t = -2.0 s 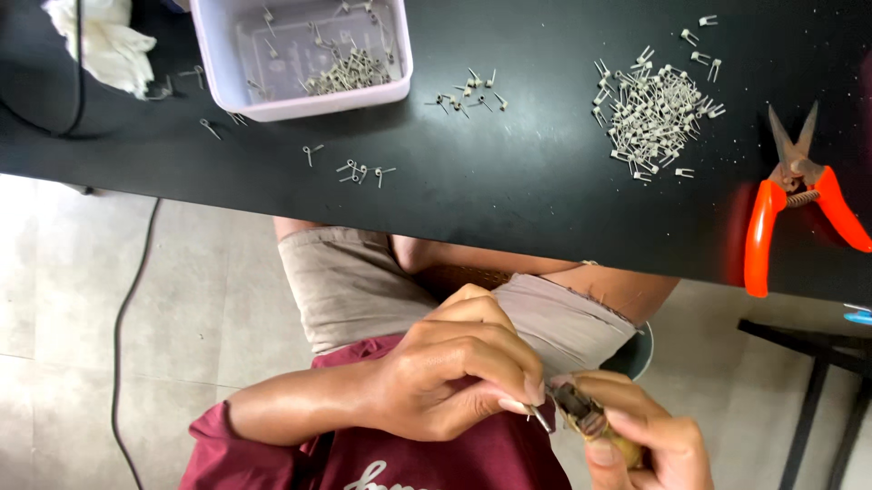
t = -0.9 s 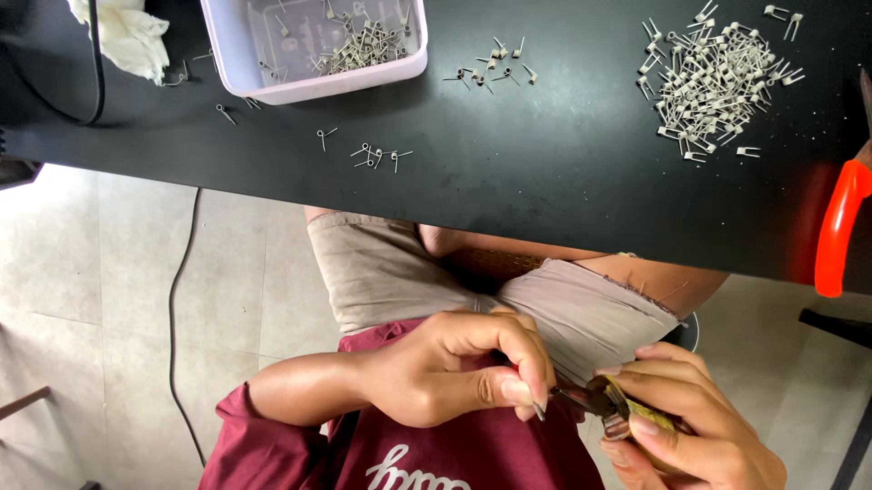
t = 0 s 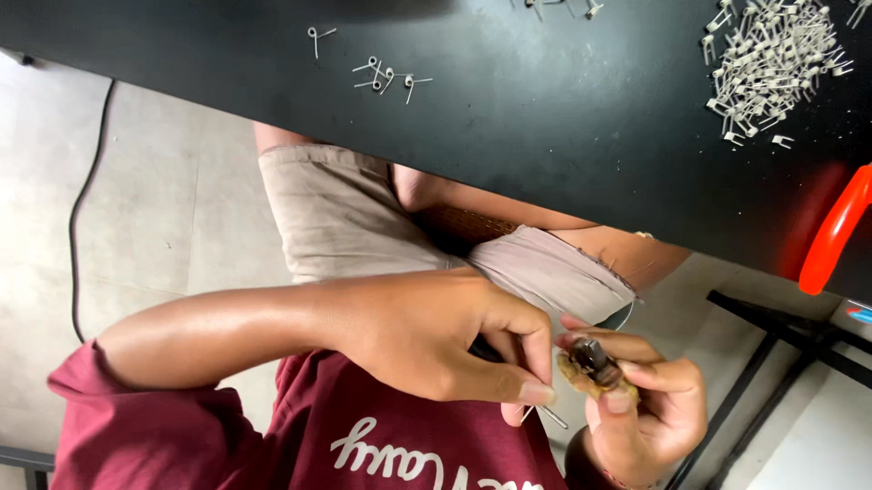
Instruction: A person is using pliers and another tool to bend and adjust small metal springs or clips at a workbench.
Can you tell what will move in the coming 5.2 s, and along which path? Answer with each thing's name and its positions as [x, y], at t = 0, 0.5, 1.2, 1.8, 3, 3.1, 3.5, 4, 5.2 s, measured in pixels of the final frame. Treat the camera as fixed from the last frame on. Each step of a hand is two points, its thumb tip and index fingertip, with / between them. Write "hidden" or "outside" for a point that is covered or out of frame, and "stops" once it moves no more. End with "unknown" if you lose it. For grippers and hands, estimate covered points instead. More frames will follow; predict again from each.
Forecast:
yellow-handled pliers: [598, 372] [598, 377] [603, 374] [594, 377] [620, 406] [639, 394] [617, 486] [582, 463] [624, 470]
red and black coiling rod tool: [515, 378] [530, 317] [545, 301] [551, 304] [541, 339] [517, 362] [524, 393] [529, 385] [546, 368]
small wire coil: [534, 408] [596, 339] [606, 319] [616, 323] hidden hidden hidden hidden hidden
left hand: [543, 396]/[531, 401] [576, 337]/[565, 344] [585, 316]/[557, 324] [598, 309]/[584, 321] [586, 368]/[575, 373] [555, 408]/[602, 377] [541, 474]/[561, 447] [540, 476]/[514, 418] [569, 423]/[597, 438]
right hand: [614, 390]/[626, 375] [607, 402]/[625, 388] [607, 396]/[641, 387] [600, 396]/[632, 394] [619, 419]/[642, 408] [643, 413]/[670, 400] outside/[657, 476] [551, 454]/[577, 462] [583, 443]/[640, 452]

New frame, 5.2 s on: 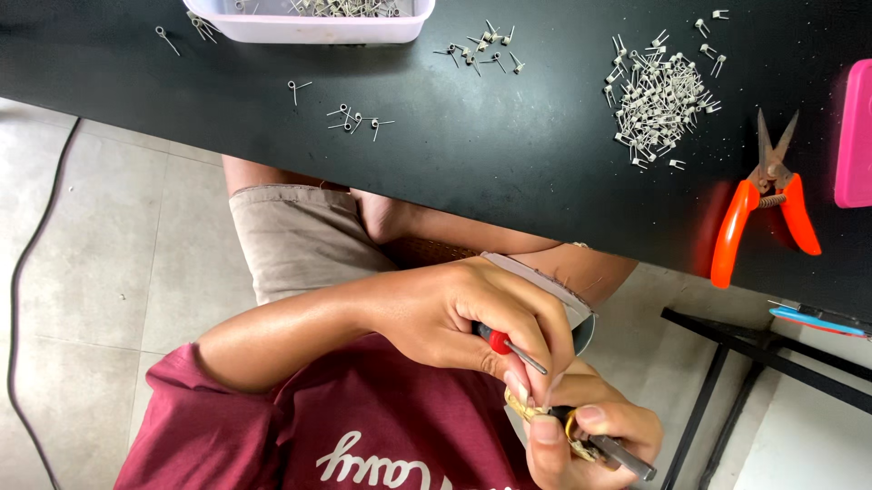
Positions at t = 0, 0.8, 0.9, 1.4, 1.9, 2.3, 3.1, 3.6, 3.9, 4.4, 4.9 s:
yellow-handled pliers: [575, 433] [575, 404] [570, 401] [575, 395] [519, 337] [512, 328] stops
red and black coiling rod tool: [500, 342] [495, 328] [491, 327] [476, 343] [484, 307] [533, 262] [595, 197] [586, 196] [588, 200] [579, 170] [565, 155]
orange-handled snips: [768, 192] [768, 192] [768, 192] [768, 192] [768, 192] [774, 178] [625, 259] [618, 264] [623, 265] [733, 259] [779, 199]
small wire coil: hidden hidden hidden hidden hidden [610, 281] [683, 200] [676, 202] [679, 202] [660, 184] hidden
left hand: [520, 382]/[546, 398] [521, 373]/[544, 370] [520, 378]/[542, 373] [523, 369]/[543, 363] [549, 325]/[555, 304] [603, 272]/[606, 260] [660, 196]/[659, 201] [661, 187]/[655, 211] [661, 192]/[658, 209] [650, 169]/[648, 182] [590, 143]/[634, 80]
right hand: [542, 419]/[589, 418] [540, 393]/[584, 377] [539, 398]/[576, 377] [557, 422]/[576, 372] [492, 328]/[498, 308] [755, 197]/[824, 163] [618, 305]/[661, 253] [611, 309]/[647, 261] [619, 313]/[651, 261] [712, 302]/[789, 264] [745, 203]/[846, 163]

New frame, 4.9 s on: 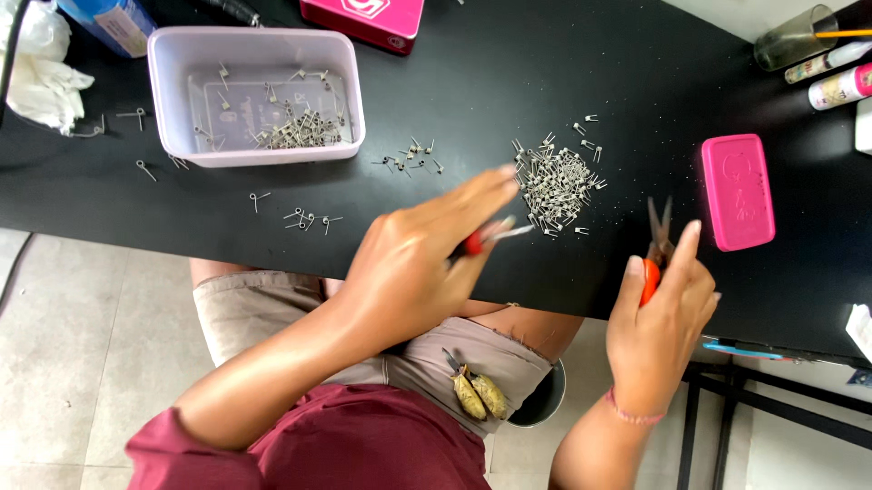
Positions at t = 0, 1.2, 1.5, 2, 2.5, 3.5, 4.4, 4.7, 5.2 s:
red and black coiling rod tool: [476, 244] [412, 351] [412, 347] [413, 353] [407, 362] [421, 369] [462, 391] [456, 391] [446, 342]
small wire coil: hidden hidden hidden hidden hidden [481, 369] [516, 392] [492, 391] [482, 348]
small bunch of wire coils: hidden [424, 162] [441, 205] [436, 224] [432, 243] [451, 242] stops
left hand: [494, 232]/[514, 188] [435, 354]/[460, 339] [431, 351]/[460, 331] [423, 361]/[460, 336] [426, 365]/[453, 345] [430, 338]/[456, 360] [472, 399]/[476, 388] [471, 394]/[477, 385] [471, 344]/[480, 352]
right hand: [638, 263]/[698, 228] [429, 174]/[411, 121] [443, 214]/[422, 178] [419, 224]/[408, 207] [428, 245]/[424, 244] [504, 363]/[491, 353] [520, 394]/[508, 383] [519, 396]/[506, 385] [477, 362]/[483, 391]

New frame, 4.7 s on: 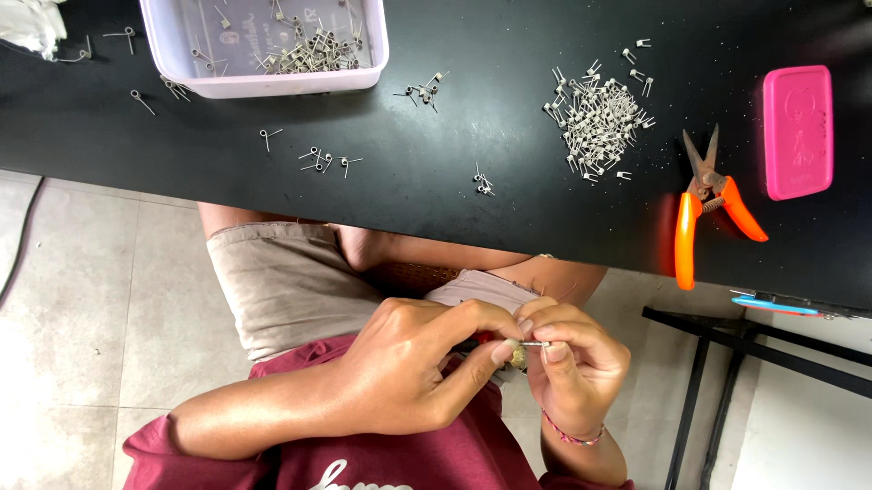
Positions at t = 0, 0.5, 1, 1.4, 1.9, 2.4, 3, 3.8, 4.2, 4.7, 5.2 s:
yellow-handled pliers: [515, 357] [487, 345] [493, 339] [549, 345] [539, 337] [533, 340] [533, 348] [528, 342] [534, 348] stops
red and black coiling rod tool: [490, 343] [479, 293] [479, 287] [472, 286] [467, 285] [484, 279] [457, 295] [462, 298] [463, 297] [495, 278] [495, 282]
small wire coil: [526, 343] [518, 299] [521, 290] [517, 282] [513, 276] [503, 273] [508, 290] [510, 290] [512, 293] [514, 276] [514, 281]
left hand: [507, 346]/[512, 337] [506, 294]/[514, 303] [513, 286]/[515, 284] [506, 284]/[510, 276] [501, 277]/[508, 274] [487, 280]/[500, 235] [487, 292]/[490, 300] [487, 291]/[503, 289] [489, 288]/[502, 294] [486, 270]/[504, 256] [500, 293]/[503, 256]
right hand: [553, 348]/[538, 336] [501, 313]/[507, 342] [485, 346]/[492, 321] [552, 357]/[572, 339] [541, 344]/[560, 343] [532, 347]/[551, 343] [548, 354]/[560, 345] [540, 356]/[553, 347] [536, 360]/[559, 355] [534, 360]/[558, 361] [532, 365]/[557, 363]

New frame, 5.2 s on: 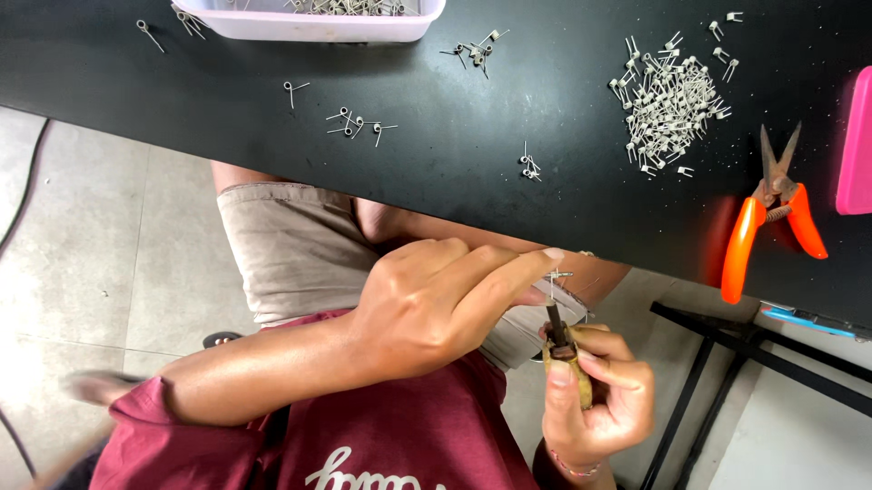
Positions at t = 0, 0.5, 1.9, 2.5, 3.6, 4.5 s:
red and black coiling rod tool: [538, 279] [535, 277] [524, 294] [501, 286] [529, 286] [503, 295]
small wire coil: [553, 276] [546, 278] [543, 291] [548, 281] [545, 283] [554, 296]
left hand: [542, 291]/[550, 250] [526, 270]/[542, 259] [519, 285]/[552, 292] [506, 283]/[542, 275] [529, 277]/[539, 291] [543, 295]/[558, 256]
right hand: [559, 367]/[586, 367] [559, 367]/[583, 369] [564, 357]/[587, 356] [564, 362]/[588, 360] [560, 350]/[583, 349] [566, 369]/[590, 364]

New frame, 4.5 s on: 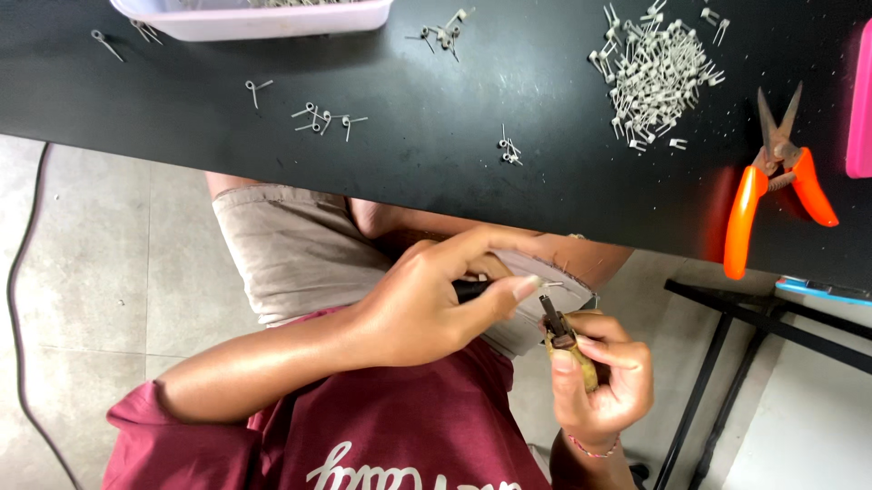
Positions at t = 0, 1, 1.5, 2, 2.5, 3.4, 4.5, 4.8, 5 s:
yellow-handled pliers: [565, 346] [573, 357] [587, 371] [568, 404] [568, 389] [571, 362] [553, 365] stops
red and black coiling rod tool: [488, 289] [510, 285] [541, 368] [528, 397] [521, 387] [499, 388] [504, 299] stops
small wire coil: [544, 286] [550, 292] [562, 363] [531, 394] [515, 374] [519, 402] [565, 311] stops
left hand: [528, 286]/[543, 245] [512, 288]/[535, 283] [544, 373]/[546, 352] [510, 379]/[514, 381] [512, 358]/[513, 373] [516, 395]/[513, 392] [544, 303]/[538, 310] stops
right hand: [561, 358]/[586, 352] [573, 367]/[593, 357] [606, 381]/[610, 361] [566, 417]/[563, 392] [561, 411]/[584, 398] [578, 374]/[591, 364] [563, 385]/[588, 377] [558, 389]/[585, 376] [557, 383]/[580, 374]

